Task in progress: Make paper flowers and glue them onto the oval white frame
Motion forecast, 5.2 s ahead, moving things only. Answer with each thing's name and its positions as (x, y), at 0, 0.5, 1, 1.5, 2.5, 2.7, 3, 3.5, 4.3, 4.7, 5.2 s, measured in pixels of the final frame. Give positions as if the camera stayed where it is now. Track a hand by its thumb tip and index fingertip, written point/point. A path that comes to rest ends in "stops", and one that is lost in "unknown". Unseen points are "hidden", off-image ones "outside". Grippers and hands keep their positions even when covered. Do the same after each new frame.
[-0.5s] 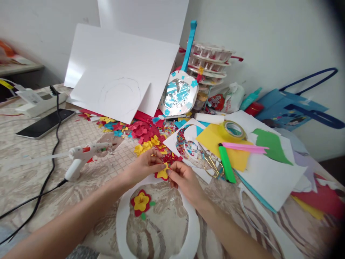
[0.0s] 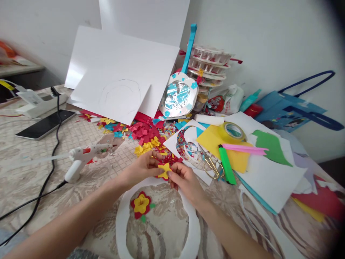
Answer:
left hand: (167, 169)/(162, 160) (164, 168)/(161, 158) (164, 169)/(162, 160) (161, 164)/(160, 158) (166, 168)/(156, 175) (165, 170)/(158, 176) (162, 161)/(157, 174) (164, 162)/(157, 174) (166, 168)/(159, 173) stops

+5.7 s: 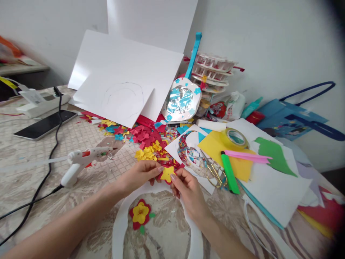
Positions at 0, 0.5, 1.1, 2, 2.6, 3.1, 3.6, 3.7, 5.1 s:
yellow and red paper flower: (168, 174) (167, 182) (169, 176) stops
left hand: (166, 168)/(160, 179) (168, 174)/(165, 179) (169, 177)/(166, 180) (167, 175)/(171, 177) (164, 174)/(166, 178) (165, 176)/(166, 180) (165, 175)/(167, 179) (164, 175)/(166, 180) (159, 160)/(158, 165)
right hand: (171, 174)/(175, 183) (171, 175)/(173, 181) (173, 173)/(174, 179) (176, 178)/(172, 180) (175, 178)/(167, 181) (174, 177)/(169, 180) (174, 179)/(168, 179) (173, 179)/(167, 181) (173, 174)/(172, 178)

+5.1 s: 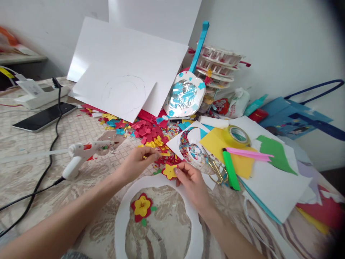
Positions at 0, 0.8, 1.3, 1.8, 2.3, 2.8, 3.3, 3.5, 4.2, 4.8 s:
yellow and red paper flower: (170, 171) (166, 178) (167, 179) (170, 179) (171, 181) (170, 180) (171, 178) (170, 178) (169, 183) (168, 179)
left hand: (161, 155)/(160, 160) (167, 166)/(159, 176) (171, 169)/(166, 177) (171, 174)/(170, 178) (171, 175)/(170, 179) (171, 175)/(170, 180) (173, 176)/(169, 181) (174, 177)/(168, 182) (171, 182)/(169, 186) (170, 175)/(169, 176)
right hand: (175, 169)/(174, 174) (171, 173)/(172, 179) (172, 172)/(173, 179) (173, 171)/(173, 175) (172, 172)/(175, 176) (172, 173)/(174, 175) (174, 171)/(175, 176) (173, 173)/(174, 177) (173, 177)/(174, 181) (173, 175)/(173, 178)

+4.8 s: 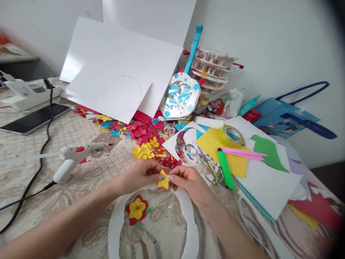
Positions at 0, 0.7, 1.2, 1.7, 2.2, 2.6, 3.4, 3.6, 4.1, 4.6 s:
yellow and red paper flower: (163, 180) (166, 171) stops
left hand: (165, 176)/(164, 177) (163, 168)/(168, 171) (163, 168)/(167, 171) (161, 169)/(163, 175) (162, 170)/(165, 174) (161, 170)/(165, 173) (160, 169)/(163, 173) (161, 170)/(165, 173) (161, 171)/(163, 176) (161, 168)/(165, 172)
right hand: (168, 177)/(168, 179) (173, 172)/(167, 172) (170, 172)/(164, 172) (170, 172)/(165, 173) (171, 172)/(167, 172) (171, 173)/(166, 173) (171, 173)/(167, 173) (171, 172)/(168, 172) (170, 175)/(164, 175) (172, 173)/(167, 174)

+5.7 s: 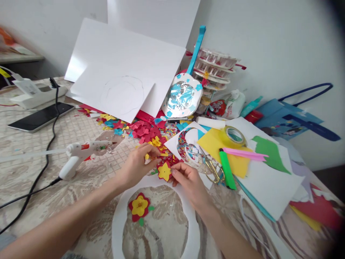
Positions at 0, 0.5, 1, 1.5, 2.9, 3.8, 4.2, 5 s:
yellow and red paper flower: (164, 172) (164, 176) (165, 175) (167, 177) (165, 180) (168, 178) stops
left hand: (159, 158)/(158, 160) (167, 168)/(166, 173) (168, 168)/(168, 167) (168, 168)/(165, 172) (167, 169)/(162, 174) (166, 169)/(166, 173) (165, 169)/(171, 170) (167, 171)/(165, 173)
right hand: (171, 169)/(170, 172) (169, 171)/(169, 175) (169, 170)/(169, 174) (169, 171)/(170, 173) (167, 175)/(167, 179) (170, 170)/(170, 176) stops

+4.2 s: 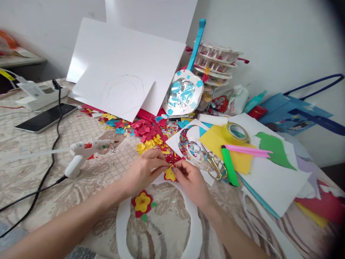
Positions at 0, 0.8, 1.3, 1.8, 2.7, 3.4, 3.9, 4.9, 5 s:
left hand: (167, 167)/(172, 167) (168, 169)/(167, 171) (167, 167)/(170, 169) (168, 169)/(168, 173) (166, 167)/(170, 169) (163, 162)/(165, 166) (165, 160)/(166, 164) (168, 169)/(168, 173) (167, 169)/(168, 172)

